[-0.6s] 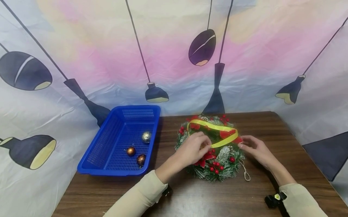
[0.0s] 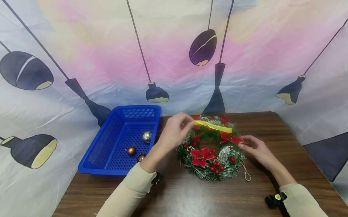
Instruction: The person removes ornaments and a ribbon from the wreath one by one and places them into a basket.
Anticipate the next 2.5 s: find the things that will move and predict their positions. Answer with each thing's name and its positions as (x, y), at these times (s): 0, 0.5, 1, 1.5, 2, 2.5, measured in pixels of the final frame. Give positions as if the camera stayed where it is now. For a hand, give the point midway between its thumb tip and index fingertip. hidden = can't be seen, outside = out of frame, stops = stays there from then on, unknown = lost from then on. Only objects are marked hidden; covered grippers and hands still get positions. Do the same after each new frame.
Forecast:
yellow ribbon loop: (212, 126) (194, 117) (172, 114) (141, 111) (126, 116) (141, 126)
left hand: (190, 123) (174, 110) (154, 99) (122, 89) (117, 95) (131, 110)

